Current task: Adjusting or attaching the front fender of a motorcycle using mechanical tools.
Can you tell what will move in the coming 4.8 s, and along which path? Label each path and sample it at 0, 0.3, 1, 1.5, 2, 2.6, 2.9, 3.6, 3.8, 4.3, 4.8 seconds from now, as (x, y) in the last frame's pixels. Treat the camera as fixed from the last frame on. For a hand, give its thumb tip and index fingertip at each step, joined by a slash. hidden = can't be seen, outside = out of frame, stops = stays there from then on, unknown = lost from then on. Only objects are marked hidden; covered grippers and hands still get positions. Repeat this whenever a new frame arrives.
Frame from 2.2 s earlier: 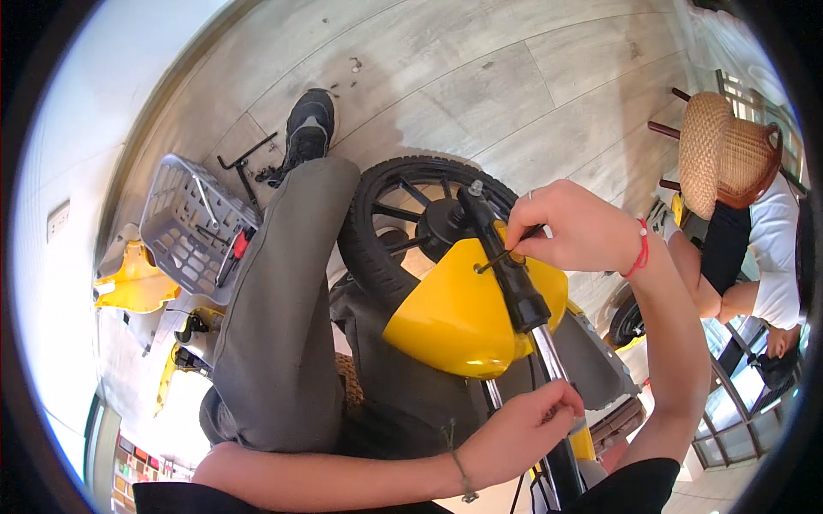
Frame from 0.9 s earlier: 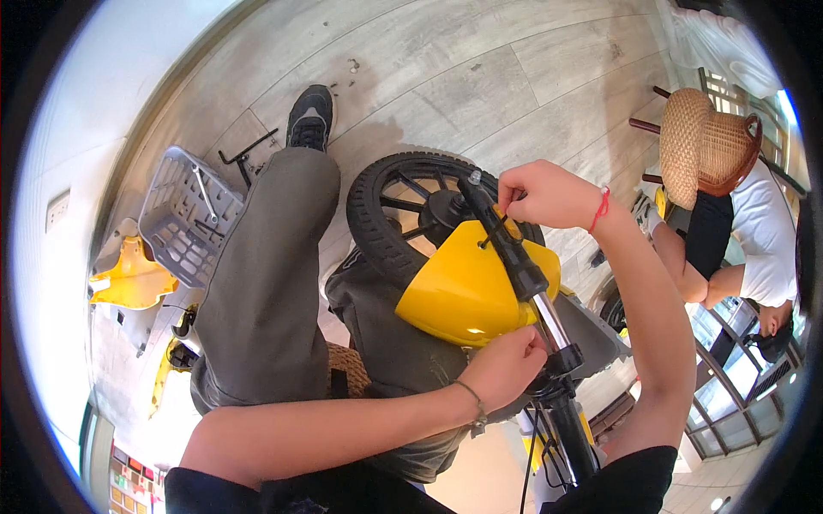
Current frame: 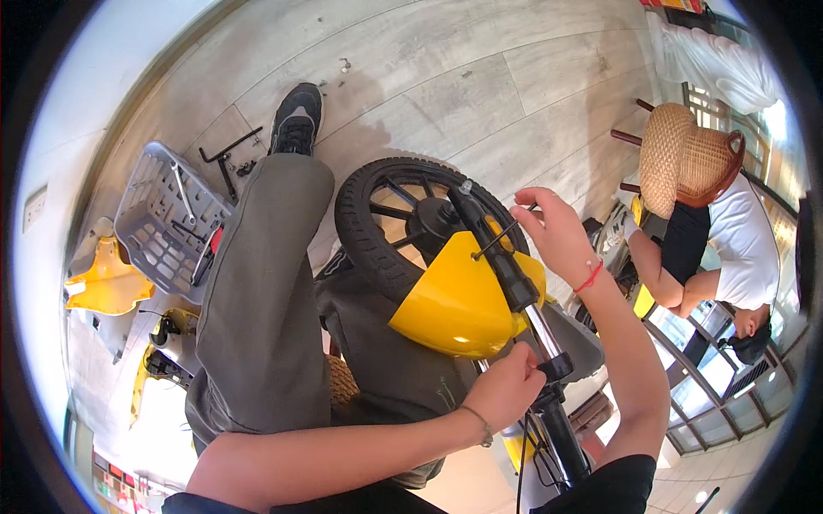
right hand: (519, 212)/(522, 200) (527, 207)/(526, 200) (541, 202)/(533, 210) (545, 207)/(539, 213) (553, 229)/(543, 225) (546, 224)/(537, 220) (543, 218)/(534, 216) (542, 219)/(534, 214) (542, 219)/(533, 214) (540, 219)/(531, 214) (532, 212)/(523, 210)

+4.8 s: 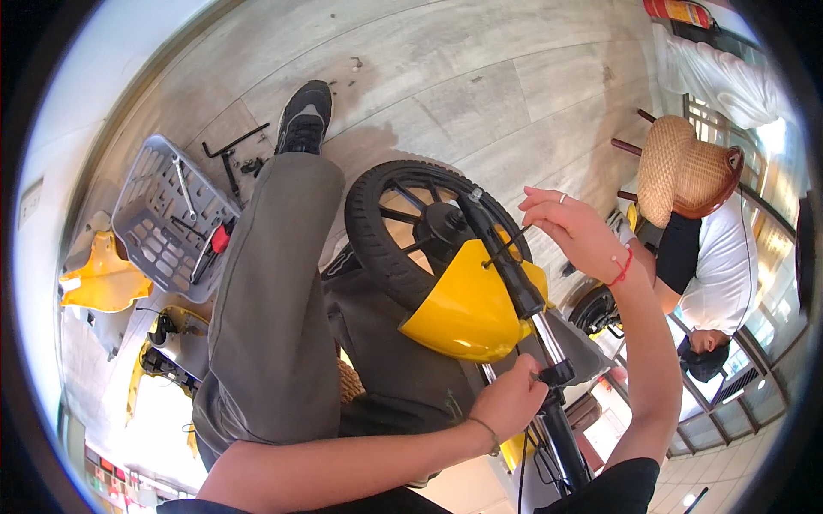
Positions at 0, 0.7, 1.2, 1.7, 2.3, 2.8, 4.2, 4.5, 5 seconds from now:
left hand: (539, 386)/(533, 374) (539, 388)/(533, 375) (538, 389)/(531, 377) (530, 401)/(530, 400) (538, 405)/(543, 403) (538, 407)/(543, 405) (552, 416)/(552, 413) (545, 411)/(546, 409) (518, 341)/(521, 340)
right hand: (542, 225)/(534, 223) (538, 215)/(528, 208) (536, 222)/(530, 213) (536, 222)/(525, 208) (540, 233)/(538, 224) (522, 211)/(517, 212) (526, 223)/(510, 229) (513, 210)/(494, 209) (530, 213)/(507, 175)

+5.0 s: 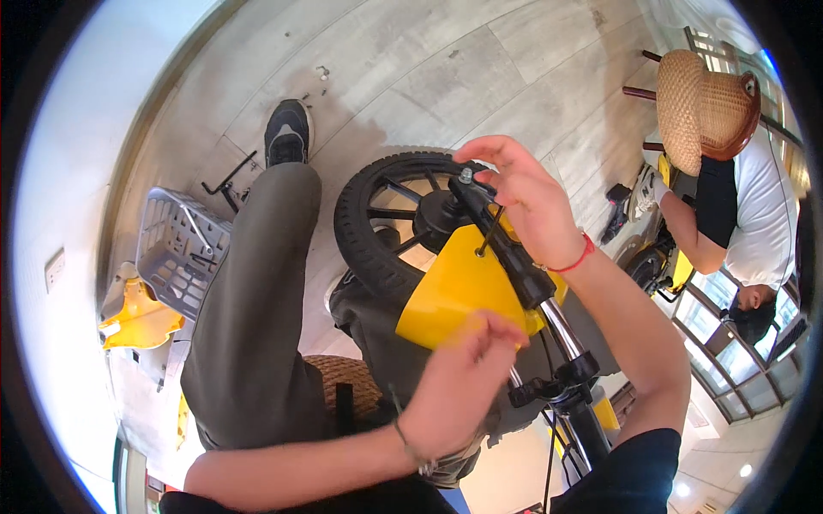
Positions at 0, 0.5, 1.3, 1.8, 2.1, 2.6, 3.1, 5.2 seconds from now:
left hand: (511, 340)/(519, 338) (487, 234)/(480, 229) (487, 237)/(469, 234) (488, 240)/(471, 236) (473, 251)/(470, 240) (472, 247)/(463, 239) (475, 248)/(466, 238) (476, 240)/(468, 229)
right hand: (506, 185)/(471, 148) (488, 198)/(456, 171) (530, 186)/(522, 182) (511, 183)/(512, 180) (517, 192)/(506, 186) (525, 181)/(508, 186) (522, 198)/(513, 194) (527, 196)/(518, 195)

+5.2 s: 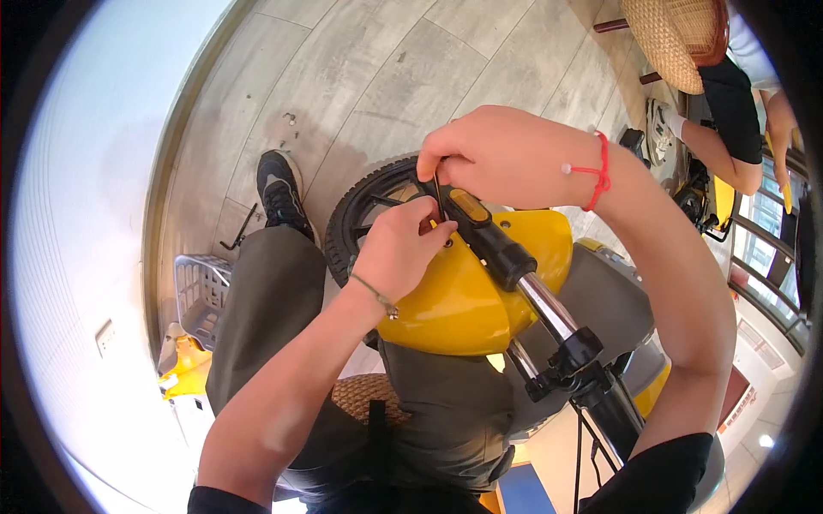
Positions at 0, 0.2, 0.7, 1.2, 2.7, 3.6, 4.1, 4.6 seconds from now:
black L-shaped hex key: (440, 203) (446, 191) (444, 196) (443, 197) (459, 196) (438, 192) (450, 184) (447, 205)
right hand: (450, 169)/(450, 171) (476, 157)/(453, 153) (452, 165)/(450, 154) (442, 173)/(433, 170) (447, 156)/(448, 152) (461, 160)/(439, 151) (462, 148)/(452, 146) (464, 159)/(453, 169)

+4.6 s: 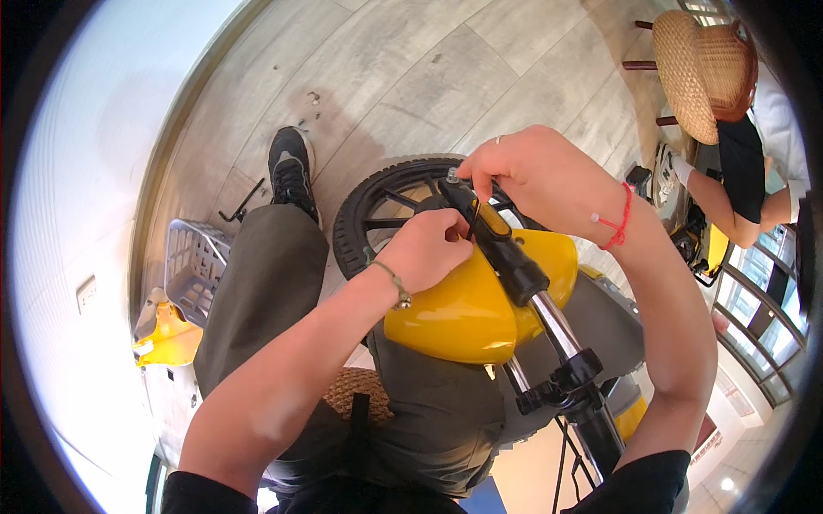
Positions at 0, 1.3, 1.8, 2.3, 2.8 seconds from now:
left hand: (468, 245)/(461, 240) (455, 240)/(454, 238) (460, 243)/(459, 236) (464, 245)/(463, 245) (469, 248)/(475, 251)
right hand: (503, 174)/(490, 182) (487, 174)/(487, 167) (491, 180)/(469, 165) (497, 193)/(463, 179) (478, 236)/(475, 209)

